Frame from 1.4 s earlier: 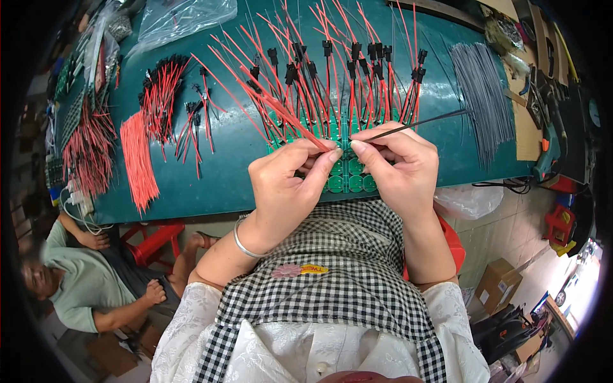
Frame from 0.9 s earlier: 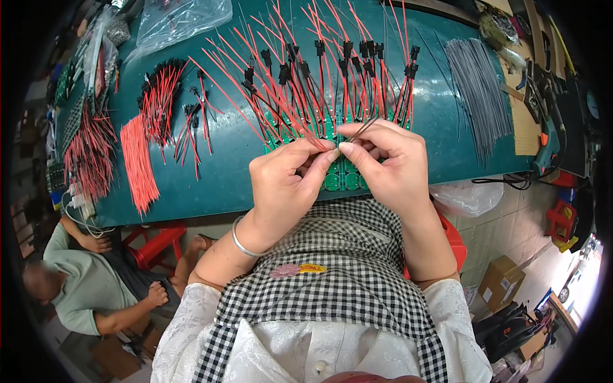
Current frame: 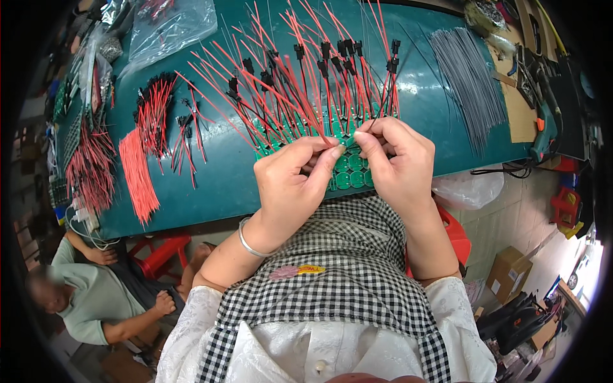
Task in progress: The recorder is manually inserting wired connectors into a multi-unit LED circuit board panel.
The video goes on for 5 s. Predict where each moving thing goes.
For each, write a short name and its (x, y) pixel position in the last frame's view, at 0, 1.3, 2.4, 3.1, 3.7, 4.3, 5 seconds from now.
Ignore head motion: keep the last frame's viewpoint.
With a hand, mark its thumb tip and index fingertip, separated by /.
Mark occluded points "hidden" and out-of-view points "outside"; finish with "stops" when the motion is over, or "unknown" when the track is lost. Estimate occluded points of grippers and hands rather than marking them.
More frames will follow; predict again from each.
bunch of red wires: (291, 105) (299, 98) (304, 104) (311, 105) (285, 111) (284, 116) (311, 109)
small bunch of dark grey wires: (387, 98) (425, 72) (503, 128) (412, 133) (419, 102) (383, 92) (428, 110)
left hand: (335, 149)/(332, 145) (341, 150)/(343, 143) (347, 147)/(346, 142) (349, 148)/(345, 133) (336, 158)/(334, 145) (348, 154)/(345, 149) (362, 148)/(359, 141)
right hand: (359, 133)/(365, 134) (455, 100)/(452, 92) (450, 115)/(450, 114) (375, 142)/(375, 138) (369, 137)/(371, 132) (373, 134)/(377, 126) (382, 137)/(383, 133)

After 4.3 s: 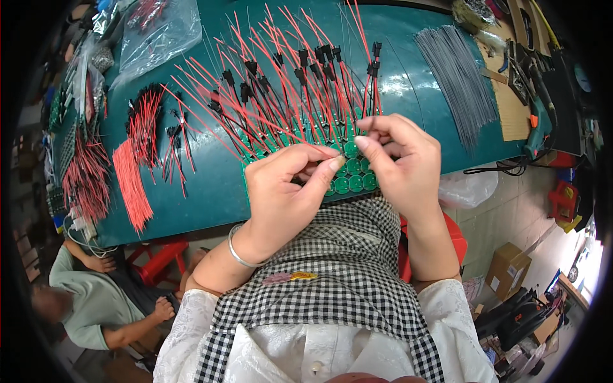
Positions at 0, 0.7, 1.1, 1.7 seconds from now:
bunch of red wires: (270, 124) (297, 116) (297, 117) (307, 110)
small bunch of dark grey wires: (369, 96) (416, 113) (386, 93) (370, 100)
left hand: (335, 160)/(331, 155) (350, 154)/(346, 147) (350, 152)/(346, 147) (349, 150)/(348, 139)

